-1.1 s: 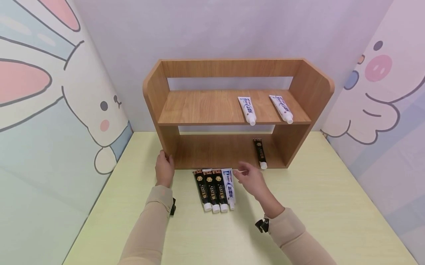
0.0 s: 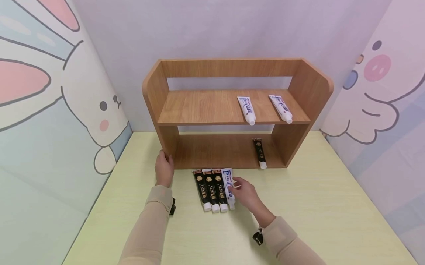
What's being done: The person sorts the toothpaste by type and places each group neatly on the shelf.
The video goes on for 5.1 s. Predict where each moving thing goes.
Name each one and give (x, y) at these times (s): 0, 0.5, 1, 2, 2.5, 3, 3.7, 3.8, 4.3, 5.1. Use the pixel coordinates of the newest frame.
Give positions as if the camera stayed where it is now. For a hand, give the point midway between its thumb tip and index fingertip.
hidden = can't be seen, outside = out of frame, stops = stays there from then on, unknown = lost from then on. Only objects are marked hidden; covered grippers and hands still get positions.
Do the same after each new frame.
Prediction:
white and blue toothpaste tube: (229, 188) (229, 188) (229, 188) (229, 188) (230, 188) (230, 188) (231, 186) (231, 186) (231, 183) (230, 178)
right hand: (231, 185) (231, 190) (232, 194) (233, 198) (233, 198) (233, 198) (235, 196) (235, 196) (234, 195) (234, 189)

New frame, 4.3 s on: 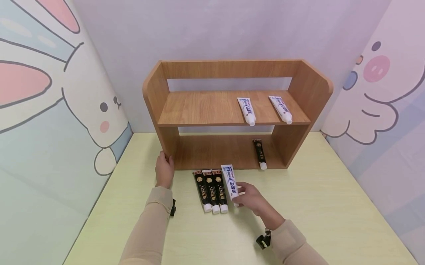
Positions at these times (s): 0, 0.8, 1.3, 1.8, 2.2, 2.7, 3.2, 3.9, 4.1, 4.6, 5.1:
white and blue toothpaste tube: (231, 184) (230, 179) (231, 174) (232, 169) (232, 165) (231, 160) (229, 154) (224, 139) (222, 134) (218, 122) (216, 115)
right hand: (235, 196) (234, 190) (235, 186) (236, 181) (236, 177) (235, 173) (234, 167) (228, 150) (226, 144) (220, 130) (218, 122)

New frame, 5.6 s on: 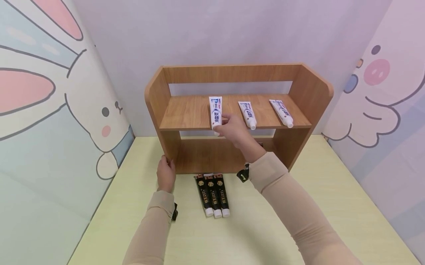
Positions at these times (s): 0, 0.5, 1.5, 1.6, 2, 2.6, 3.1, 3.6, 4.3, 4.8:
right hand: (217, 121) (216, 120) (219, 120) (220, 121) (223, 127) (225, 141) (224, 151) (224, 160) (225, 174) (226, 183)

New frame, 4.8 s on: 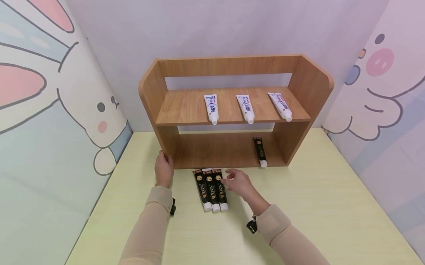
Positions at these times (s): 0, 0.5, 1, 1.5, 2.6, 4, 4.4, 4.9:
black toothpaste tube with white cap: (220, 190) (220, 190) (220, 190) (220, 190) (221, 189) (223, 188) (225, 184) (229, 177)
right hand: (224, 178) (224, 185) (224, 191) (223, 195) (223, 199) (225, 197) (227, 193) (232, 185)

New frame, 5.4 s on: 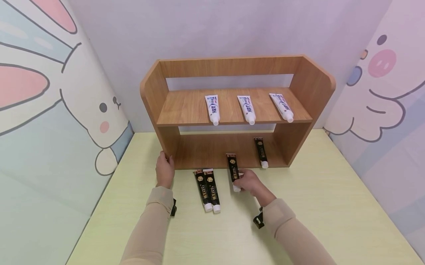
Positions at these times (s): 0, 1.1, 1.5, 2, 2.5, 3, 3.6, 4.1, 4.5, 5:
black toothpaste tube with white cap: (234, 172) (239, 160) (239, 157) (239, 155) stops
right hand: (236, 180) (241, 168) (241, 166) (242, 163) (242, 163) (242, 161) (241, 161) (240, 156) (236, 159) (229, 164)

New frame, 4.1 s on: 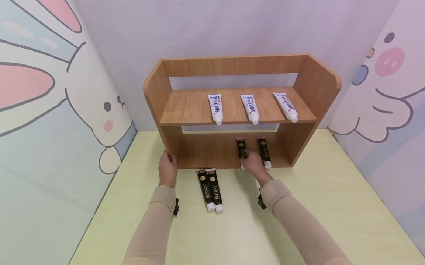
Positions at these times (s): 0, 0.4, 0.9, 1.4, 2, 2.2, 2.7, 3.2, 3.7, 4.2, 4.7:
right hand: (243, 155) (239, 159) (232, 164) (227, 170) (222, 178) (220, 182) (217, 191) (217, 195) (217, 200) stops

